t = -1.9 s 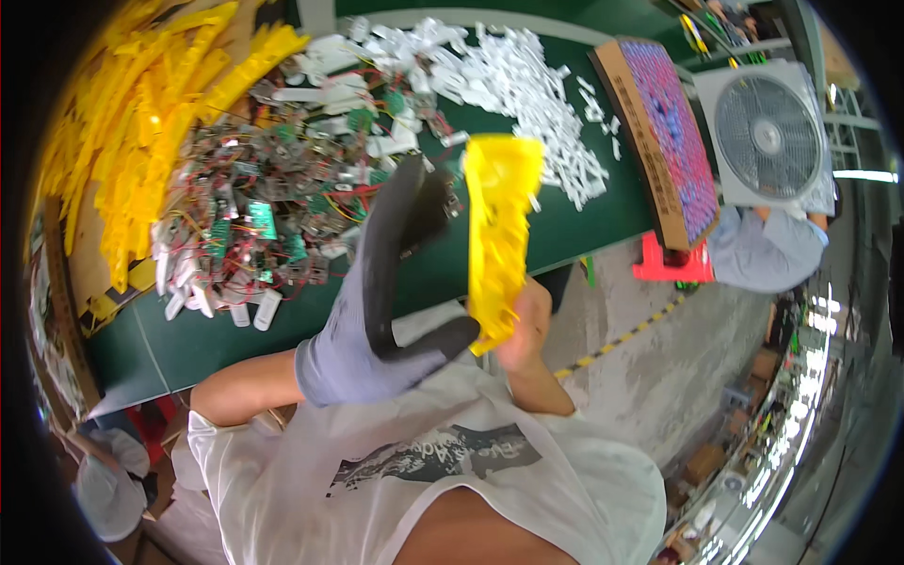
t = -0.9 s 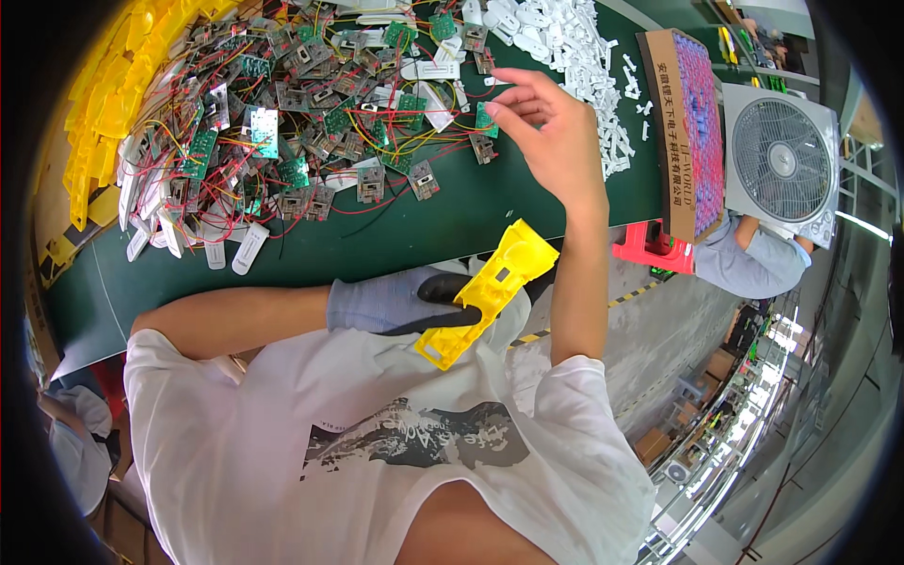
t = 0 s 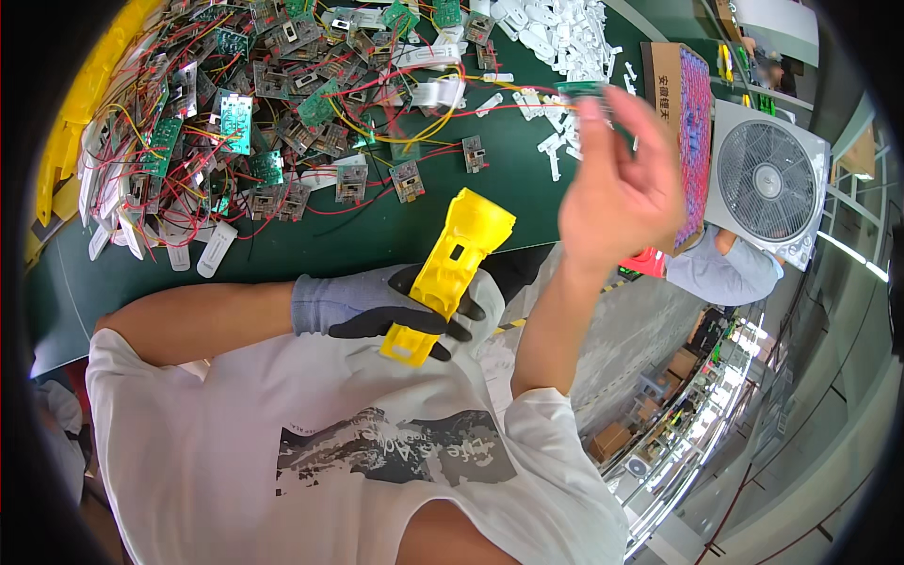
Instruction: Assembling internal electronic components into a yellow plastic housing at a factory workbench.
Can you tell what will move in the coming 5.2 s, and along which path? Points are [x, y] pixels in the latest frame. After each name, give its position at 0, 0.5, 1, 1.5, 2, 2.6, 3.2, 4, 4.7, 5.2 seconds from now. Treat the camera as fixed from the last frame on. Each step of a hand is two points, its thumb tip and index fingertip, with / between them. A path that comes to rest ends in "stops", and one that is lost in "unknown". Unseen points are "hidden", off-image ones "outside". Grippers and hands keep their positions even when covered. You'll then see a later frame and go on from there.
yellow plastic flashlight housing: [448, 275] [443, 261] [450, 274] [441, 255] [396, 182] [402, 182] [410, 185] [397, 183] [305, 205] [448, 265]
green circuit board wired to white LED module: [579, 95] [644, 117] [568, 183] [518, 132] [489, 350] [481, 329] [440, 315] [430, 320] [411, 295] [413, 304]
left hand: [437, 345]/[473, 307] [438, 328]/[460, 297] [435, 334]/[432, 313] [438, 312]/[457, 289] [416, 222]/[441, 206] [415, 223]/[436, 193] [456, 277]/[438, 231] [424, 274]/[422, 216] [412, 291]/[434, 238] [499, 352]/[536, 327]
right hand: [587, 105]/[616, 88] [655, 129]/[677, 123] [561, 195]/[581, 180] [520, 150]/[531, 138] [504, 358]/[511, 342] [467, 340]/[479, 323] [428, 322]/[442, 333] [392, 342]/[401, 334] [383, 327]/[398, 292] [380, 333]/[417, 248]

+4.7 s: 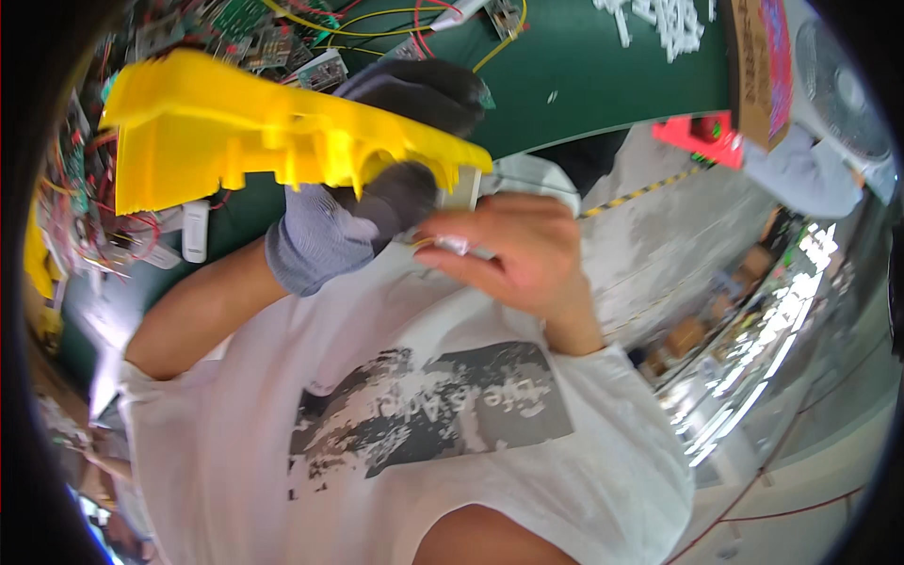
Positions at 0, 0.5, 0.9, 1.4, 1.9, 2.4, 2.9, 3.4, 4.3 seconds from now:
yellow plastic flashlight housing: [282, 138] [491, 180] [596, 217] [690, 181] [517, 265] [218, 196] [214, 175] [210, 157] [381, 105]
green circuit board wired to white LED module: [460, 212] [447, 224] [474, 230] [493, 213] [509, 160] [525, 231] [546, 191] [511, 65] [465, 85]
left hand: [458, 210]/[475, 134] [582, 275]/[627, 240] [595, 280]/[633, 241] [650, 207]/[683, 149] [541, 201]/[517, 136] [312, 169]/[269, 121] [299, 182]/[239, 154] [275, 156]/[197, 137] [360, 107]/[382, 63]
right hand: [431, 257]/[441, 212] [427, 266]/[456, 150] [481, 281]/[461, 174] [495, 254]/[486, 170] [522, 197]/[531, 159] [512, 248]/[510, 216] [543, 231]/[555, 156] [541, 79]/[535, 58] [486, 112]/[487, 94]

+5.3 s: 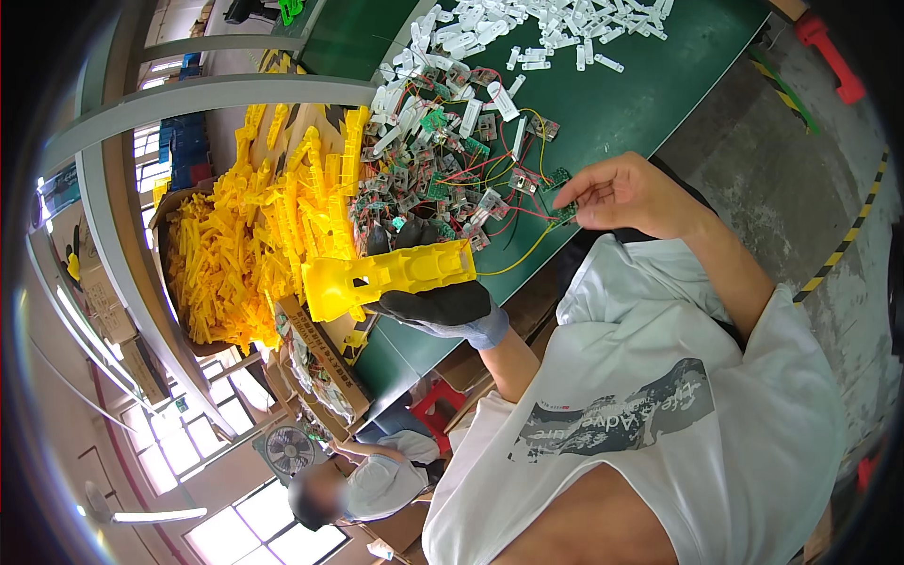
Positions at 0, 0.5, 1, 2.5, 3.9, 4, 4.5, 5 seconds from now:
yellow plastic flashlight housing: [391, 274] [520, 222] [543, 227] [526, 238] [547, 251] [549, 251] [558, 244] [562, 236]
green circuit board wired to white LED module: [565, 212] [581, 232] [558, 222] [549, 227] [550, 218] [550, 223] [552, 223] [557, 217]
left hand: [374, 314]/[365, 256] [511, 250]/[497, 202] [549, 230]/[535, 208] [540, 233]/[515, 212] [466, 226]/[523, 196] [476, 224]/[531, 195] [508, 215]/[540, 191] [515, 213]/[538, 186]
right hand: [578, 214]/[564, 207] [568, 214]/[600, 234] [563, 201]/[597, 227] [571, 233]/[567, 219] [565, 223]/[565, 218] [563, 227]/[565, 223] [562, 224]/[573, 222] [567, 217]/[577, 215]

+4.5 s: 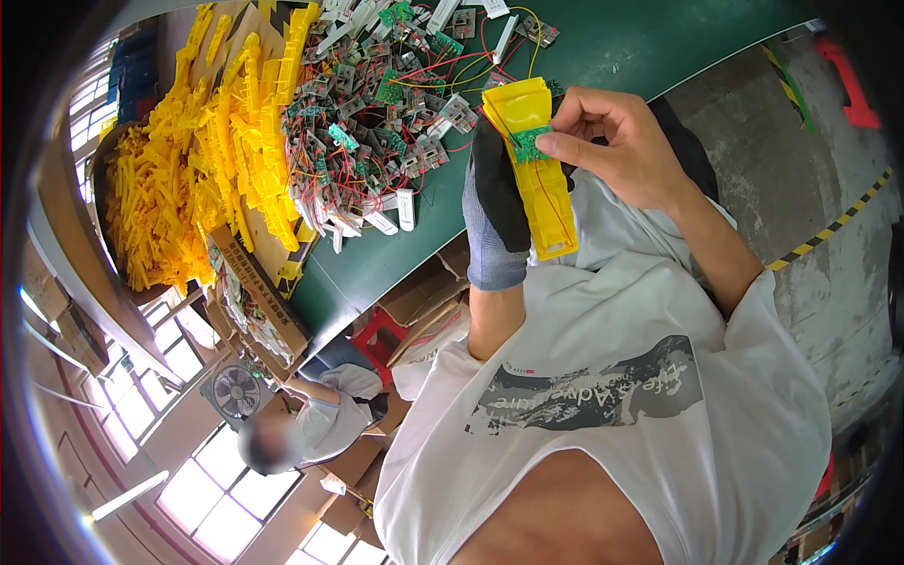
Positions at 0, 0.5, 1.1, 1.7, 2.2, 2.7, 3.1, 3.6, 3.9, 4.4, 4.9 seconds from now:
yellow plastic flashlight housing: [534, 169] [540, 161] [531, 148] [539, 139] [539, 138] [476, 123] [487, 115] [548, 120] [561, 118] [560, 108] [566, 113]
green circuit board wired to white LED module: [531, 144] [539, 137] [526, 123] [532, 112] [529, 115] [461, 114] [458, 111] hidden hidden hidden hidden
left hand: [475, 128]/[519, 106] [484, 127]/[516, 99] [502, 131]/[502, 102] [514, 122]/[509, 95] [506, 130]/[500, 102] [456, 143]/[440, 111] [497, 168]/[442, 127] [538, 138]/[533, 118] [526, 147]/[521, 124] [530, 133]/[521, 122] [534, 138]/[521, 125]
right hand: [544, 147]/[557, 146] [552, 139]/[564, 139] [551, 123]/[570, 135] [554, 113]/[566, 121] [551, 121]/[566, 122] [528, 142]/[530, 107] [552, 145]/[543, 97] [582, 146]/[563, 102] [608, 129]/[585, 89] outside [648, 5]/outside

